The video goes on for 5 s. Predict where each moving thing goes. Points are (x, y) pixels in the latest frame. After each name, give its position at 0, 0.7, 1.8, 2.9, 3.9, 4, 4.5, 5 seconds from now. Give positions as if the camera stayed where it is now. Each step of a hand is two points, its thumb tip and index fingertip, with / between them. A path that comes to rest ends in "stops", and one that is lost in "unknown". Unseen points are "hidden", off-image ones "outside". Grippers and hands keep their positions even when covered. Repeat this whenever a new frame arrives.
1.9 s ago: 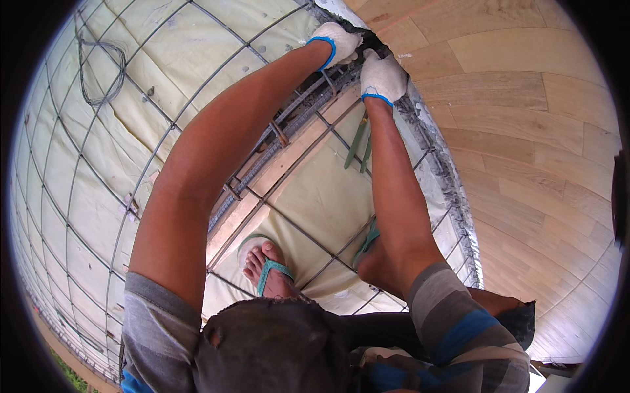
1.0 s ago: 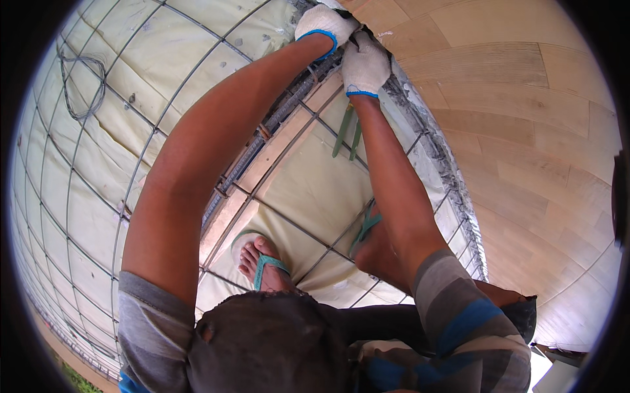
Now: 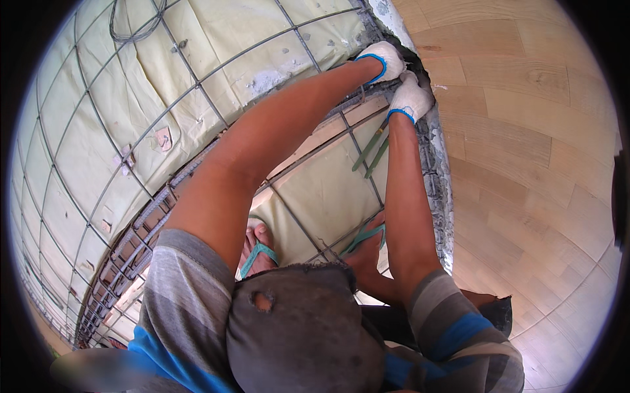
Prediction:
left hand: (402, 69)/(392, 66) (421, 75)/(415, 73) (412, 68)/(409, 66) (412, 66)/(404, 64) (409, 76)/(407, 65) (410, 74)/(405, 64) (404, 65)/(402, 59) (408, 66)/(406, 59)
right hand: (407, 70)/(411, 77) (407, 85)/(407, 78) (414, 69)/(409, 69) (410, 66)/(412, 72) (417, 65)/(408, 70) (416, 64)/(407, 69) (406, 67)/(407, 70) (402, 66)/(404, 68)

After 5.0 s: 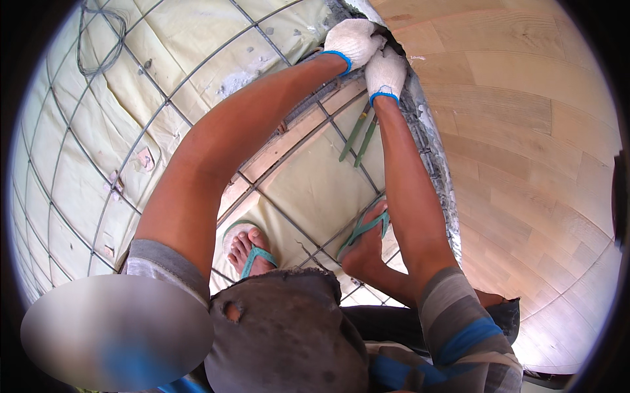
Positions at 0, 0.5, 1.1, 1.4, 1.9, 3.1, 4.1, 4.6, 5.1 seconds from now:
green-handled pincers: (361, 130) (366, 120) (377, 118) (378, 131) (385, 93) (375, 89) (375, 85) (375, 98) (365, 93)
left hand: (382, 42)/(379, 34) (347, 51)/(343, 28) (327, 76)/(329, 45) (328, 76)/(329, 46) (328, 72)/(330, 43) (374, 41)/(370, 31) (377, 44)/(376, 36) (381, 40)/(367, 57) (391, 56)/(386, 67)
right hand: (376, 43)/(379, 45) (353, 121)/(387, 113) (407, 93)/(380, 95) (392, 99)/(378, 103) (373, 76)/(383, 82) (369, 67)/(369, 74) (369, 79)/(369, 84) (397, 70)/(384, 63) (361, 85)/(356, 92)

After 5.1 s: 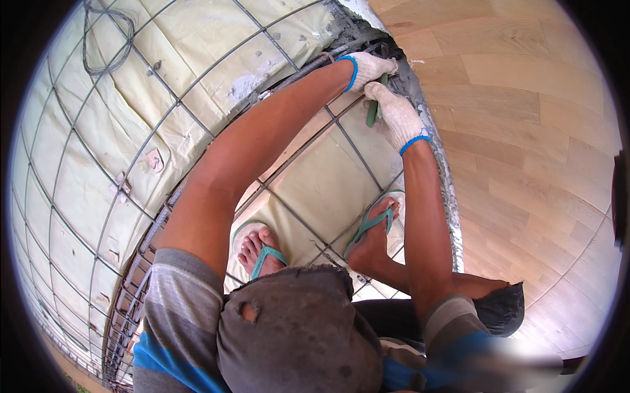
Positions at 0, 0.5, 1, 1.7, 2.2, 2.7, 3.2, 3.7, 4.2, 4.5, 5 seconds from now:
green-handled pincers: (378, 96) (393, 90) (390, 97) (384, 94) (388, 92) (392, 89) (389, 80) (391, 81) (380, 87) (381, 88) (391, 84)
left hand: (396, 64)/(391, 74) (397, 66)/(396, 75) (402, 72)/(401, 82) (389, 73)/(392, 81) (393, 59)/(368, 54) (385, 53)/(368, 45) (380, 58)/(375, 52) (381, 57)/(377, 51) (381, 59)/(377, 52) (381, 62)/(376, 55) (400, 63)/(402, 79)
right hand: (369, 90)/(364, 97) (400, 86)/(386, 80) (377, 96)/(383, 110) (388, 84)/(380, 82) (392, 92)/(383, 92) (402, 88)/(387, 88) (399, 85)/(386, 86) (401, 78)/(385, 82) (384, 78)/(381, 79) (381, 88)/(376, 87) (398, 91)/(401, 90)

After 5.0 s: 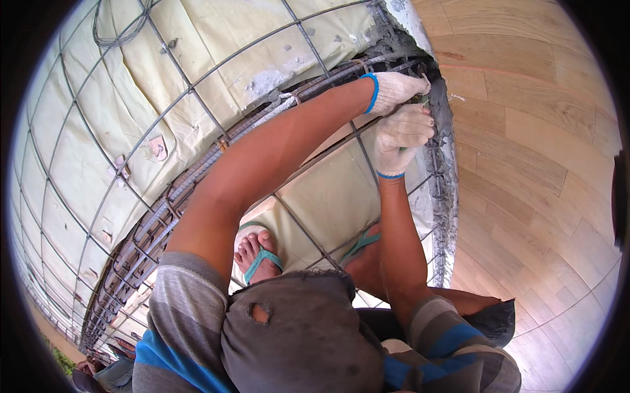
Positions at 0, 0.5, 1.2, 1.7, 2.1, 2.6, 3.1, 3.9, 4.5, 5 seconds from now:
green-handled pincers: (417, 104) (415, 114) (420, 122) (439, 110) (434, 122) (424, 105) (423, 102) (429, 104) (422, 90) (425, 100)
left hand: (430, 82)/(428, 99) (435, 88)/(425, 102) (430, 86)/(428, 98) (429, 86)/(432, 92) (438, 96)/(435, 103) (423, 88)/(429, 95) (421, 87)/(428, 94) (427, 79)/(430, 87) (423, 71)/(429, 84) (428, 78)/(429, 91)
right hand: (423, 112)/(427, 113) (435, 102)/(416, 96) (423, 102)/(410, 105) (457, 119)/(429, 97) (445, 132)/(430, 105) (447, 109)/(420, 95) (446, 111)/(422, 95) (448, 102)/(417, 91) (439, 88)/(416, 79) (440, 100)/(423, 90)

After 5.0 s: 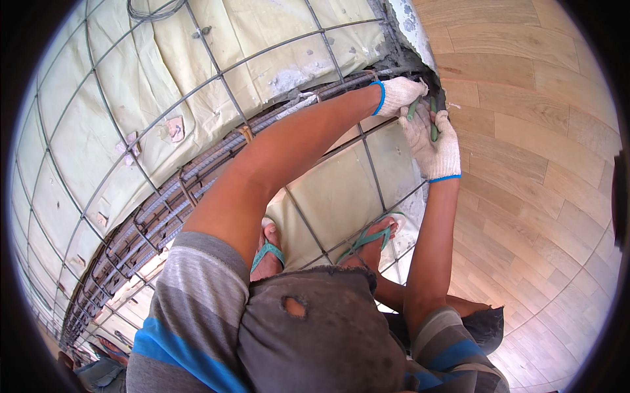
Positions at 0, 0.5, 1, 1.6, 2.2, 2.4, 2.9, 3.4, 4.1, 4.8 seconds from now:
green-handled pincers: (424, 109) (419, 113) (420, 120) (416, 123) (415, 117) (417, 116) (417, 123) (404, 115) (414, 107) (418, 105)
left hand: (427, 91)/(427, 102) (421, 98)/(421, 106) (427, 97)/(425, 109) (436, 97)/(432, 109) (420, 103)/(416, 111) (420, 107)/(415, 113) (423, 109)/(410, 105) (417, 85)/(403, 93) (415, 89)/(405, 100) (411, 91)/(405, 99)
right hand: (437, 110)/(422, 101) (442, 111)/(415, 104) (429, 118)/(407, 111) (423, 105)/(413, 107) (419, 110)/(413, 105) (417, 115)/(411, 110) (420, 118)/(412, 113) (401, 111)/(397, 106) (416, 107)/(410, 103) (425, 106)/(409, 99)

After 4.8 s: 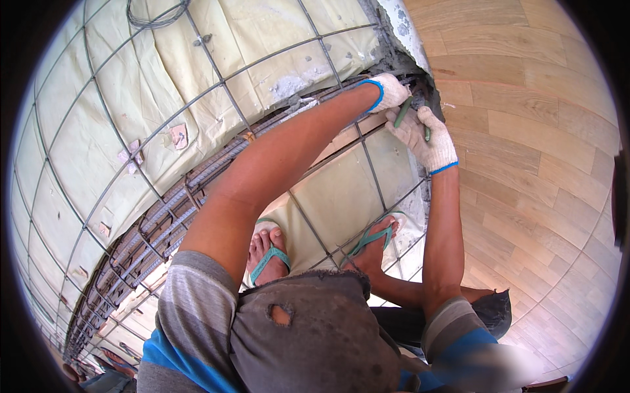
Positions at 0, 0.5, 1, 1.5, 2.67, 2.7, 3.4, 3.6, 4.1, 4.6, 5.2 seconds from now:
green-handled pincers: (413, 107) (416, 111) (405, 107) (416, 113) (413, 120) (412, 119) (418, 119) (422, 118) (422, 108) (419, 112) (421, 119)
left hand: (406, 94)/(400, 102) (406, 93)/(397, 101) (410, 89)/(401, 102) (417, 93)/(416, 105) (411, 101)/(415, 109) (410, 101)/(415, 109) (419, 94)/(409, 105) (418, 96)/(416, 106) (414, 79)/(419, 90) (417, 89)/(419, 98) (419, 84)/(430, 102)
right hand: (420, 107)/(405, 102) (421, 108)/(415, 106) (404, 109)/(402, 104) (427, 118)/(412, 110) (416, 120)/(411, 116) (416, 119)/(412, 116) (426, 108)/(416, 110) (437, 106)/(416, 103) (435, 96)/(418, 84) (427, 105)/(414, 98) (396, 101)/(401, 112)

